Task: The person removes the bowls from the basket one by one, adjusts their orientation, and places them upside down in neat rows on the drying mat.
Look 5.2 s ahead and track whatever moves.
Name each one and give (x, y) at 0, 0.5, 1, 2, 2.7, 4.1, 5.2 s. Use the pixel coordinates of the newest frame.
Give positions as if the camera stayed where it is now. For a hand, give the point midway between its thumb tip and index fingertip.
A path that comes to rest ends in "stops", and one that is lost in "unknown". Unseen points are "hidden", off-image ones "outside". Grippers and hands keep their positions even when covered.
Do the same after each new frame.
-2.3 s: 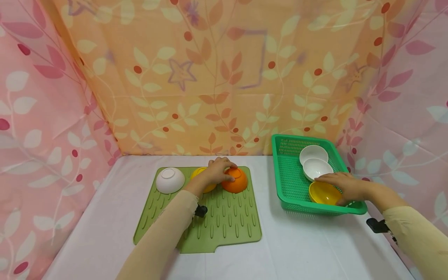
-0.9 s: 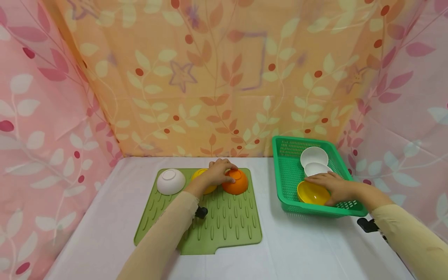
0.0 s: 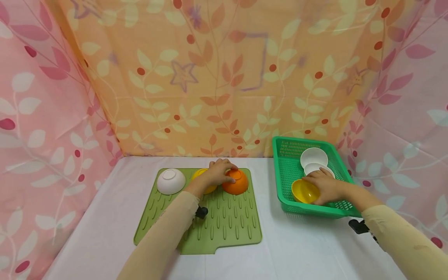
yellow bowl: (305, 191) (306, 179) (296, 176) (254, 189) (239, 189) (170, 210) (159, 214)
left hand: (236, 176) (236, 176) (236, 175) (243, 192) (228, 195) (160, 211) (154, 205)
right hand: (306, 193) (305, 180) (296, 177) (254, 189) (245, 187) (173, 211) (163, 216)

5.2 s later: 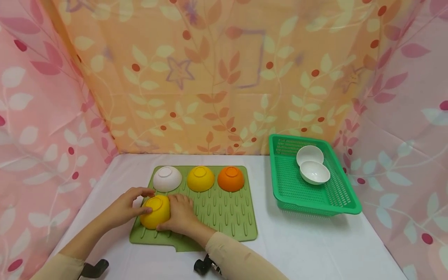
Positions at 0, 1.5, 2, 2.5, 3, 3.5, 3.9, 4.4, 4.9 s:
white bowl: (314, 173) (315, 172) (314, 173) (314, 172) (313, 174) (313, 154) (307, 151) (282, 164) (248, 183)
left hand: (151, 203) (154, 208) (154, 208) (154, 208) (154, 208) (154, 207) (154, 207) (155, 207) (175, 194)
right hand: (160, 214) (308, 164) (313, 170) (313, 172) (313, 175) (312, 157) (306, 152) (282, 165) (248, 185)

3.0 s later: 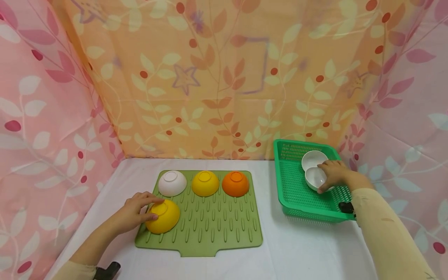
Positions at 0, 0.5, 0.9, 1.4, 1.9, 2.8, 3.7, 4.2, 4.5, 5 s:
white bowl: (318, 179) (319, 159) (313, 155) (288, 168) (253, 188) (229, 201) (223, 193) (223, 198) (224, 196) (215, 200)
left hand: (160, 211) (160, 211) (160, 211) (161, 211) (181, 198) (218, 203) (214, 200) (213, 205) (212, 199) (205, 202)
right hand: (318, 180) (317, 162) (312, 157) (287, 170) (253, 190) (228, 203) (232, 190) (227, 199) (228, 196) (219, 201)

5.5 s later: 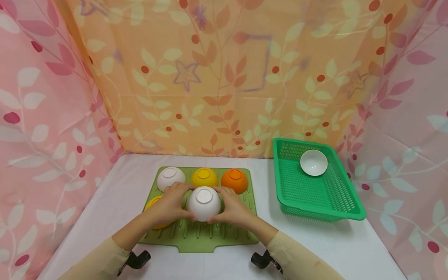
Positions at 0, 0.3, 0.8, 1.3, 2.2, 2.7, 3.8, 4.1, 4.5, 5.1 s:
white bowl: (314, 163) (314, 163) (314, 163) (314, 163) (314, 163) (314, 163) (309, 161) (306, 162) (305, 154) (295, 149)
right hand: (208, 205) (204, 209) (202, 212) (203, 212) (220, 194) (287, 148) (312, 164) (311, 165) (309, 157) (297, 151)

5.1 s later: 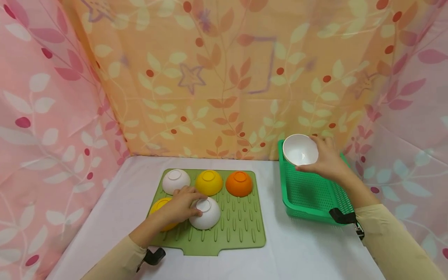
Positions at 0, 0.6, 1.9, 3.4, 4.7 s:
white bowl: (300, 151) (266, 183) (242, 198) (244, 206) (243, 210)
left hand: (204, 208) (203, 208) (230, 198) (237, 212) (236, 213)
right hand: (303, 153) (268, 185) (245, 200) (249, 208) (247, 214)

